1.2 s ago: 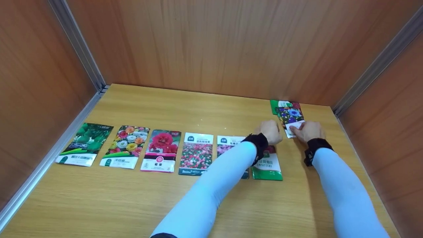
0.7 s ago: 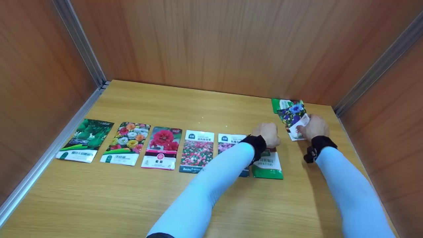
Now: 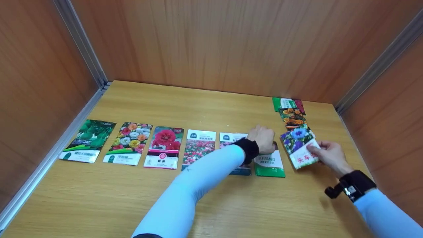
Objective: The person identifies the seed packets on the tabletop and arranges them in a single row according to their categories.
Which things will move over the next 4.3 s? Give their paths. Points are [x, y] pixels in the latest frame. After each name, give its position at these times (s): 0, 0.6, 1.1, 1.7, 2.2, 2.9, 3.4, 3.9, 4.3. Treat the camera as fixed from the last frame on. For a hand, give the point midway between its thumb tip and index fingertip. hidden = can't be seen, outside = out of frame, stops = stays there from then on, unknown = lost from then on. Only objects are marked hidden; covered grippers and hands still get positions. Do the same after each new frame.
blue cornflower seed packet: [301, 147] [300, 162] stops
orange marigold seed packet: [295, 122] [295, 122] [295, 122] [295, 122] [296, 122] [291, 118] [317, 138] [332, 156] [330, 162]
left hand: [269, 144] [263, 150] [251, 143] [267, 142] [280, 130] [277, 126] [303, 146] [334, 178] [333, 189]
right hand: [305, 147] [305, 168] [308, 150] [303, 130] [300, 126] [295, 121] [320, 131] [335, 152] [335, 161]

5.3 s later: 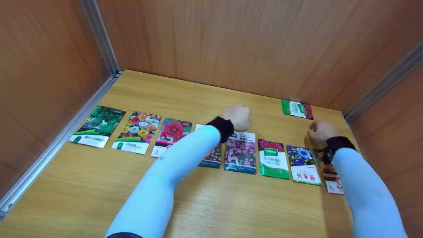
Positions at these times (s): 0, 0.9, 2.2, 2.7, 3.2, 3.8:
green and white seed packet with red flowers: [297, 109] [296, 109] hidden [376, 176] [355, 173] hidden
left hand: [244, 121] [214, 119] [223, 122] [230, 125] [231, 129] unknown
right hand: [307, 130] [285, 118] unknown

